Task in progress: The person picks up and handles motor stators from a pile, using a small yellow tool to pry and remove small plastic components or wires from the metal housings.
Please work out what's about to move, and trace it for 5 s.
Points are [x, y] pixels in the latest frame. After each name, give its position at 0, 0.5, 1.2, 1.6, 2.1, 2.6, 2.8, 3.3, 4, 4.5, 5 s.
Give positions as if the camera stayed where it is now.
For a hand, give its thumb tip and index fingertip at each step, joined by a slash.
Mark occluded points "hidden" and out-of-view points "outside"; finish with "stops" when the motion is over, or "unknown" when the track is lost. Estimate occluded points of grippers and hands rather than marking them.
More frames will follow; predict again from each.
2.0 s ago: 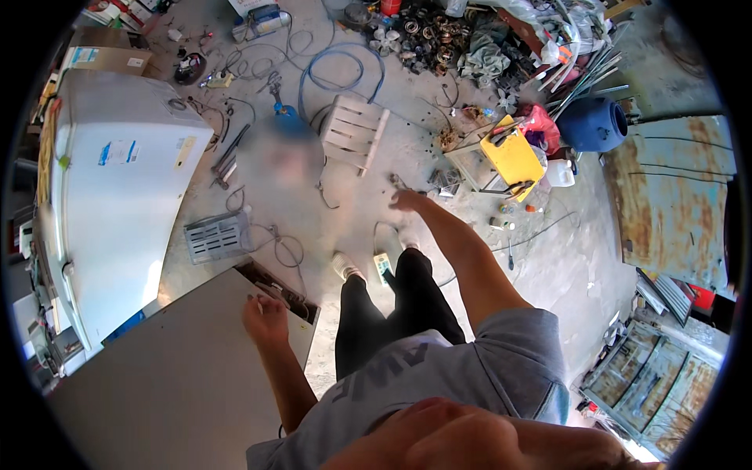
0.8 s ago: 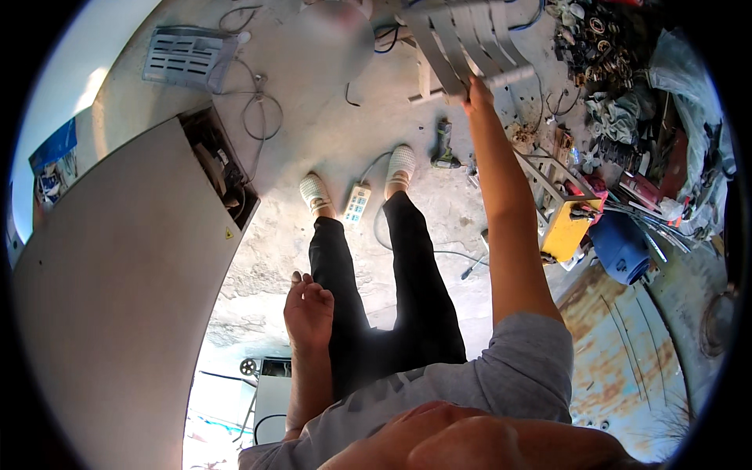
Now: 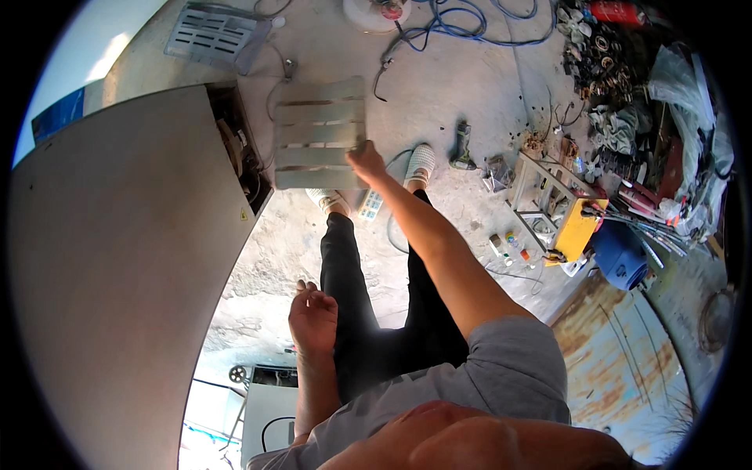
gray slatted plastic stool: [320, 135] [340, 125] stops
left hand: [305, 291]/[302, 283] [346, 272]/[338, 264] [599, 46]/[602, 48] unknown
right hand: [347, 154]/[364, 145] [419, 178]/[419, 178] [516, 241]/[519, 238] [576, 206]/[570, 203] [576, 214]/[568, 215] [648, 157]/[643, 154] [631, 144]/[625, 144] [582, 189]/[578, 191] [644, 157]/[638, 153] [609, 92]/[597, 95] [655, 85]/[639, 73]

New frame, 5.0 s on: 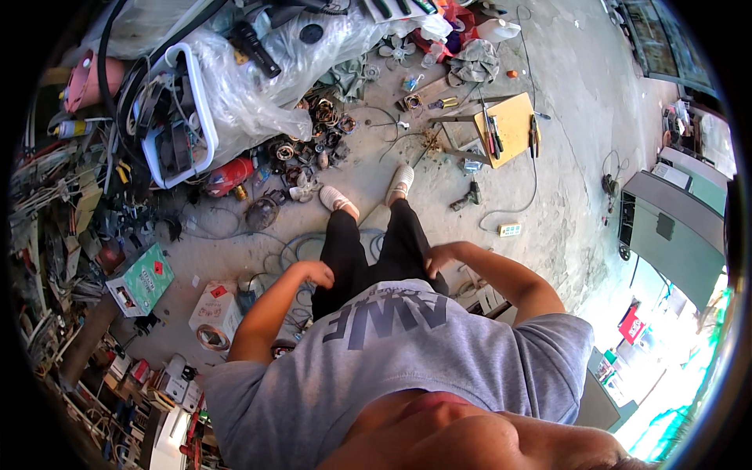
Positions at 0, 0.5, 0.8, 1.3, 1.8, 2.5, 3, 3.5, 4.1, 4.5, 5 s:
bunch of thin black wires: [390, 127] [390, 127] [390, 127] [390, 127] [389, 125] [395, 142] [389, 143] [437, 175] [399, 164] stops
left hand: [325, 287]/[329, 286] [359, 267]/[364, 272] [367, 184]/[371, 182] [354, 163]/[359, 152] [351, 139]/[350, 122] [361, 151]/[362, 135] [374, 166]/[378, 151] [377, 169]/[381, 153] [366, 151]/[364, 136] [357, 146]/[352, 133] [362, 148]/[357, 137]
right hand: [433, 279]/[428, 277] [427, 250]/[424, 250] [384, 173]/[381, 167] [384, 156]/[381, 149] [390, 123]/[406, 126] [402, 143]/[409, 147] [403, 148]/[404, 151] [453, 186]/[459, 190] [349, 101]/[353, 99] [361, 84]/[358, 88] [363, 98]/[362, 102]

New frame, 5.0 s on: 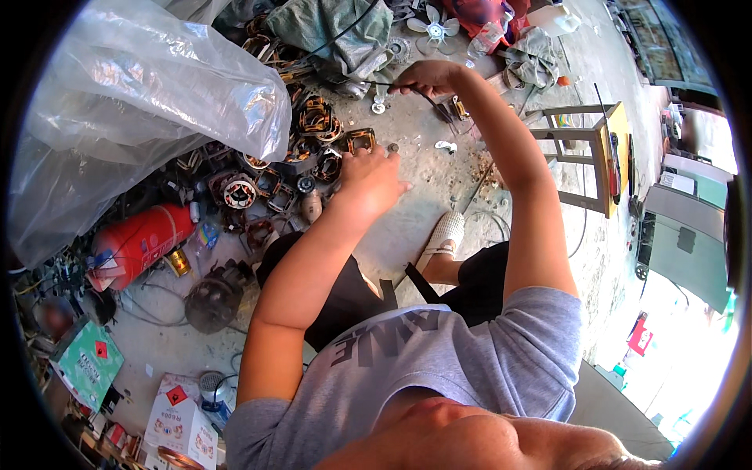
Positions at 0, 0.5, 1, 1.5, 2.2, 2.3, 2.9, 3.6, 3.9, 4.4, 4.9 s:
small metal motor with black cable: [351, 87] [358, 103] [417, 104] [430, 34] [414, 32] stops
gray-green woven sack: [335, 35] [335, 35] [335, 35] [335, 35] [335, 35] [335, 35] [337, 31] outside [483, 42] [436, 148] [387, 166]
left hand: [404, 186]/[389, 161] [423, 221]/[413, 195] [420, 209]/[409, 185] [414, 200]/[403, 176] [422, 188]/[411, 162] [411, 184]/[398, 157] [379, 174]/[363, 149] [415, 156]/[397, 132] [407, 144]/[386, 121] [379, 72]/[383, 84] [353, 164]/[354, 159]
right hand: [396, 84]/[392, 93] [427, 119]/[427, 125] [458, 52]/[458, 57] [449, 18]/[454, 25] [369, 72]/[404, 55] [349, 74]/[391, 58] [355, 58]/[369, 49] outside [621, 82]/[607, 56] [484, 131]/[459, 126] [406, 68]/[410, 69]

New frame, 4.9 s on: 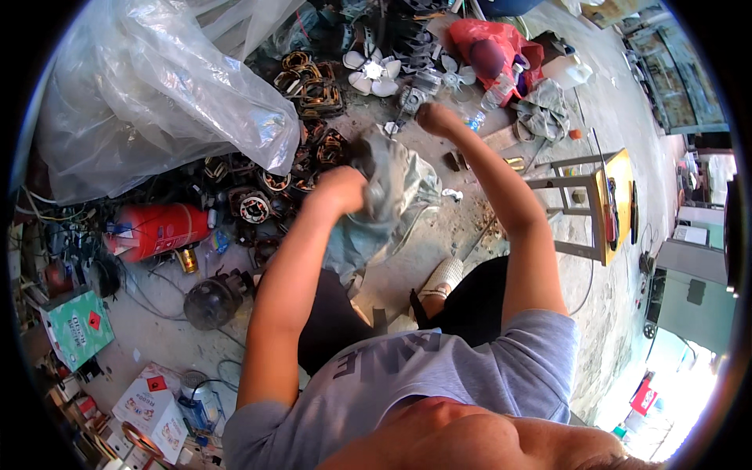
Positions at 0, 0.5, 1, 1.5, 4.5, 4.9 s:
gray-green woven sack: [382, 200] [348, 212] [374, 196] [377, 201] stops
white fan blade: [372, 72] [368, 72] [398, 40] [477, 56] hidden hidden
large clear plastic sheet: [165, 94] [165, 94] [165, 94] [165, 94] hidden [209, 109]
left hand: [355, 196]/[358, 193] [375, 236]/[375, 237] [378, 227]/[383, 218] [386, 177]/[376, 141] unknown
right hand: [417, 115]/[421, 117] [357, 91]/[355, 95] [425, 54]/[420, 60] [491, 77]/[489, 81] [324, 7]/[323, 6] [369, 135]/[354, 119]

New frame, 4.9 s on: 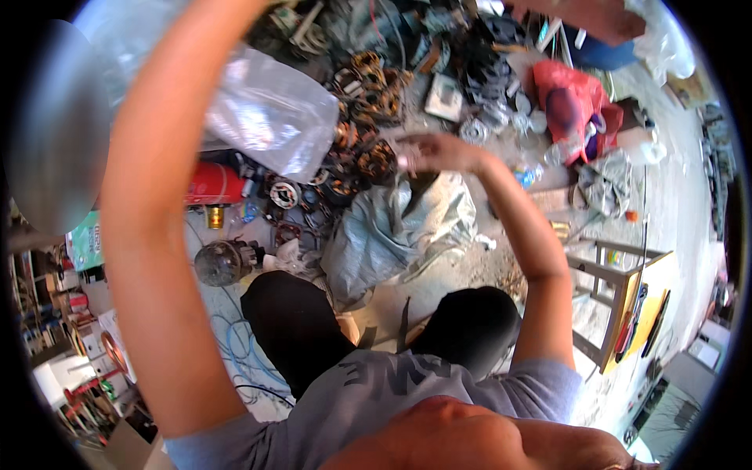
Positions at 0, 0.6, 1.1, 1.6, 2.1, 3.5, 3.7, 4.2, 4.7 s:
gray-green woven sack: [397, 231] [397, 231] [397, 231] [397, 231] [406, 227] [367, 179] [346, 178] [345, 187] [342, 202]
large clear plastic sheet: [247, 100] [179, 37] [172, 47] [160, 74] [149, 113] stops
left hand: outside [229, 103]/[193, 96] [143, 110]/[152, 106] [318, 175]/[320, 163] [358, 224]/[356, 215] [347, 194]/[375, 169] [351, 206]/[353, 196] [288, 225]/[281, 204] [276, 227]/[294, 209]
right hand: [400, 164]/[398, 140] [349, 56]/outside outside unknown

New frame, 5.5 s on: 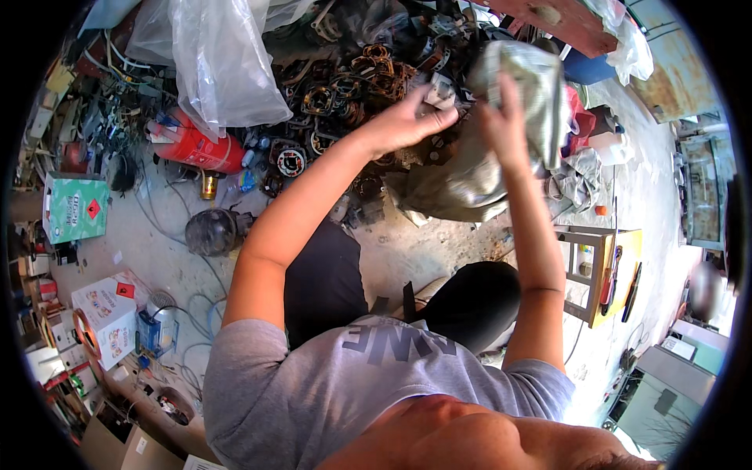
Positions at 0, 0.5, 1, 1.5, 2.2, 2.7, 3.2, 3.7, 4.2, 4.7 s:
gray-green woven sack: [488, 141] [419, 159] [426, 155] [419, 162] [423, 170] [403, 184] [409, 179] [414, 180] [423, 188] [418, 185]
left hand: [445, 124]/[430, 99] [370, 102]/[384, 108] [370, 108]/[360, 104] [373, 103]/[381, 106] [395, 141]/[413, 141] [393, 138]/[388, 143] [398, 156]/[390, 153] [403, 151]/[398, 142] [390, 135]/[388, 137] [390, 133]/[389, 136]
right hand: [468, 102]/[474, 75] [453, 155]/[472, 144] [443, 124]/[443, 116] [399, 203]/[396, 187] [447, 111]/[420, 124] [416, 153]/[419, 150] [413, 154]/[412, 153] [405, 139]/[404, 143] [395, 142]/[393, 142] [404, 138]/[400, 139]

